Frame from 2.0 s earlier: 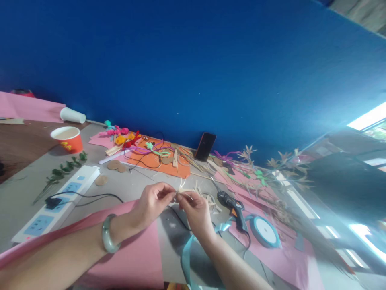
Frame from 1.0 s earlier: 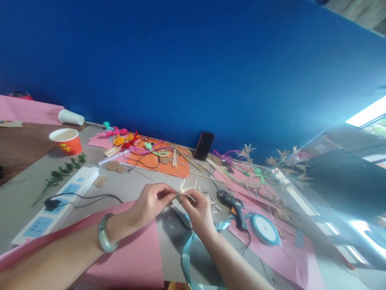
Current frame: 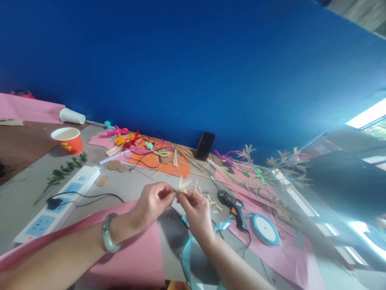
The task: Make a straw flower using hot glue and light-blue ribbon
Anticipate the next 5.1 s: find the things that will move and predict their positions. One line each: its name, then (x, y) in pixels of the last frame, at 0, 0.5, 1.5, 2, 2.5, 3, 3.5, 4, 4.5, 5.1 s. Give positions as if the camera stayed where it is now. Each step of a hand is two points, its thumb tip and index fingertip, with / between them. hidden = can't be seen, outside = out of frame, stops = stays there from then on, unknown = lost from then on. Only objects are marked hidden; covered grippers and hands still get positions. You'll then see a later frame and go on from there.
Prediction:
light-blue ribbon: (186, 254) (181, 255) (185, 254) (191, 259) (191, 261) (195, 260) stops
left hand: (174, 192)/(175, 195) (171, 192)/(172, 194) (179, 194)/(175, 198) (178, 191)/(172, 196) (173, 194)/(172, 199) (178, 196)/(176, 202) (179, 201)/(173, 194) (180, 197)/(175, 193) (179, 194)/(174, 197) (182, 191)/(174, 194)
right hand: (179, 194)/(178, 200) (176, 192)/(174, 196) (180, 192)/(180, 195) (180, 192)/(181, 196) (177, 192)/(178, 198) (182, 189)/(184, 194) (174, 202)/(175, 207) (175, 197)/(178, 200) (174, 194)/(181, 201) (178, 195)/(180, 201)

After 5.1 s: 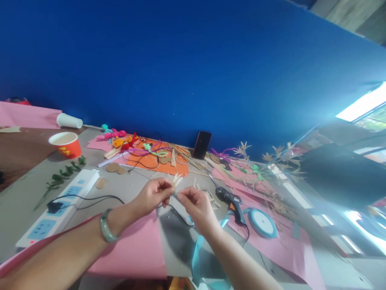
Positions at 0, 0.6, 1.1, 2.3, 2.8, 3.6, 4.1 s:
left hand: (179, 189)/(173, 192) (177, 188)/(170, 191) (174, 187)/(167, 192) (176, 189)/(171, 191) (178, 191)/(170, 195) (179, 195)/(177, 206) (178, 193)/(174, 197)
right hand: (176, 193)/(178, 199) (173, 196)/(172, 195) (173, 192)/(170, 195) (174, 191)/(176, 196) (175, 194)/(176, 199) (178, 196)/(183, 201) (177, 198)/(177, 203)

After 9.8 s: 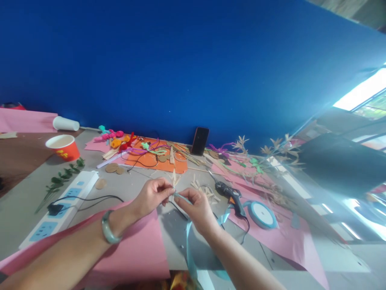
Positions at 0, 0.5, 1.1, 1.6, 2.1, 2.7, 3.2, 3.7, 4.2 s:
straw flower: (175, 181) (173, 180) (169, 179) (176, 178) (175, 180) (178, 184) (181, 190) (184, 194) (182, 195)
light-blue ribbon: (189, 246) (189, 247) (193, 246) (194, 246) (196, 246) (198, 250) (202, 246) (194, 236) (193, 236)
left hand: (176, 189)/(171, 194) (177, 191)/(171, 192) (176, 188)/(169, 193) (178, 193)/(179, 195) (176, 191)/(174, 197) (178, 194)/(175, 198) (178, 197)/(174, 199) (178, 199)/(175, 201) (174, 198)/(175, 199)
right hand: (175, 196)/(177, 200) (177, 195)/(177, 200) (174, 193)/(175, 200) (177, 193)/(180, 199) (175, 194)/(179, 200) (181, 199)/(182, 204) (183, 204)/(183, 203) (194, 199)/(193, 190) (188, 197)/(189, 199)

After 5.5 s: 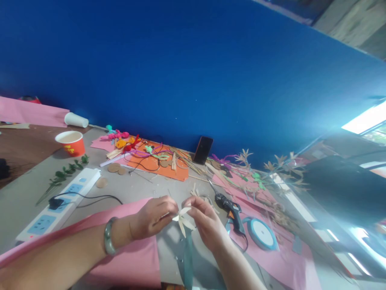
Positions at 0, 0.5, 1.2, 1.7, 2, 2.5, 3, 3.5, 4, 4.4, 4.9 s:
straw flower: (183, 218) (183, 228) (184, 232) (185, 231) (184, 229) (182, 227) (182, 227) (182, 228) (183, 226) (182, 227) (181, 232)
light-blue ribbon: (188, 256) (188, 262) (187, 264) (186, 264) (186, 264) (188, 261) (187, 261) (188, 262) stops
left hand: (174, 218)/(178, 217) (174, 222)/(178, 226) (174, 225)/(179, 229) (175, 224)/(179, 227) stops
right hand: (187, 206)/(186, 207) (181, 211)/(184, 215) (183, 221)/(180, 222) (178, 213)/(185, 215) (184, 219)/(183, 213) (182, 222)/(184, 218) (183, 220)/(181, 220) (180, 218)/(184, 220) (177, 207)/(187, 216) (174, 202)/(186, 212) (185, 229)/(179, 211)

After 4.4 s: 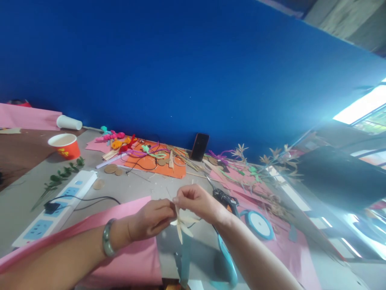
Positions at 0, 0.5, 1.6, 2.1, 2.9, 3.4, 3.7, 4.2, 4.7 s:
straw flower: (180, 223) (180, 228) (179, 222) (180, 218) (178, 212) (173, 210) (174, 213) (177, 219) (172, 187)
light-blue ribbon: (185, 258) (186, 259) (186, 257) (182, 255) (182, 250) (182, 250) (182, 251) (183, 254) (184, 240)
left hand: (171, 220)/(177, 221) (171, 222)/(178, 220) (173, 219)/(177, 221) (169, 216)/(177, 215) (169, 211)/(174, 210) (171, 207)/(173, 208) (173, 213)/(176, 214) (173, 216)/(176, 218) (174, 198)/(168, 197)
right hand: (171, 200)/(183, 209) (183, 225)/(176, 208) (179, 216)/(180, 212) (177, 200)/(184, 206) (200, 194)/(190, 213) (179, 215)/(185, 223) (189, 204)/(187, 208) (176, 204)/(182, 211) (172, 209)/(177, 196)

